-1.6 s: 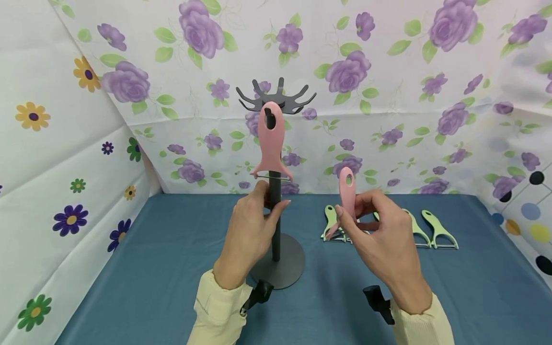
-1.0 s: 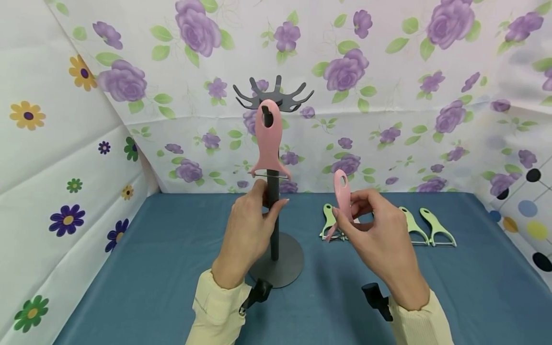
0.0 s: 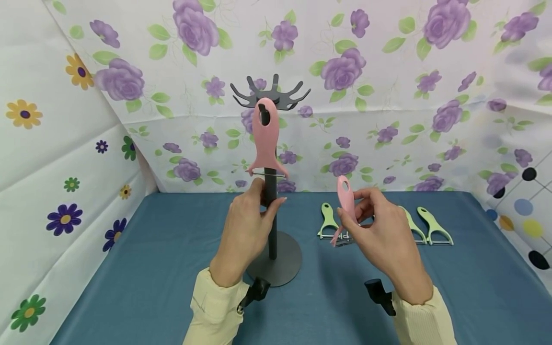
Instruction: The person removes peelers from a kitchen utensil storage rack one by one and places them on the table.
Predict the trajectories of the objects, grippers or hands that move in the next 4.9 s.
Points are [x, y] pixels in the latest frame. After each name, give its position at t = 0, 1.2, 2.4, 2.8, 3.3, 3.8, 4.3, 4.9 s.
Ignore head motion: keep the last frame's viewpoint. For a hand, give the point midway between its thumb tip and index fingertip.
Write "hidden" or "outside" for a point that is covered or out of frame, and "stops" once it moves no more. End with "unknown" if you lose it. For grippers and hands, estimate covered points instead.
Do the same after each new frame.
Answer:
pink peeler: [347, 210] [347, 216] [347, 220] [349, 222] [350, 223] [350, 225] [349, 228] [348, 231]
right hand: [339, 204] [339, 209] [341, 214] [342, 215] [343, 217] [342, 219] stops

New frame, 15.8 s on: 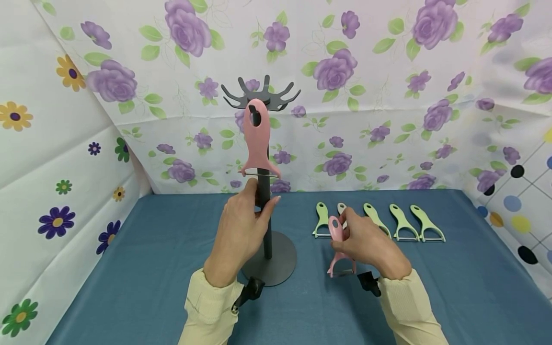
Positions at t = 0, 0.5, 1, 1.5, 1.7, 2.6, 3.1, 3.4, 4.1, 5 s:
pink peeler: [338, 245] [338, 247] [336, 249] [335, 252] [334, 254] [331, 260] [332, 263] [332, 264] stops
right hand: [329, 234] [328, 236] [327, 238] [326, 241] [325, 242] [323, 249] [323, 251] [323, 252] [323, 256] [324, 260]

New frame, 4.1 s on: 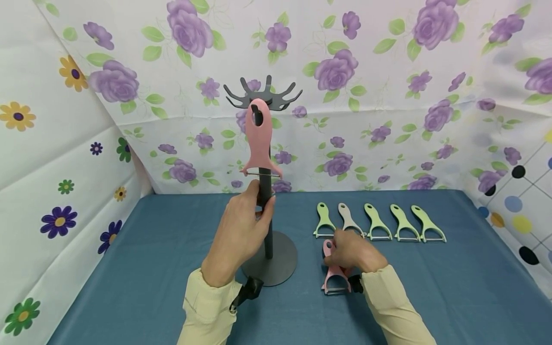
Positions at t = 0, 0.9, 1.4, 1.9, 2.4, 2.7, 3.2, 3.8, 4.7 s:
right hand: [324, 256] [325, 260] [324, 261] [324, 260] [323, 258] [325, 253] [320, 242] [316, 237] [317, 216]

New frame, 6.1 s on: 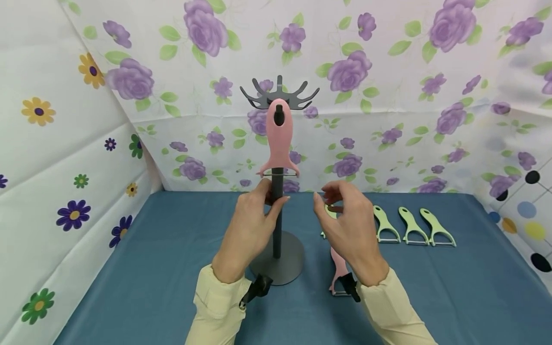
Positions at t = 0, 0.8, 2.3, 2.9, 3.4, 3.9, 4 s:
right hand: [312, 193] [306, 179] [286, 154] [280, 148] [288, 146] stops

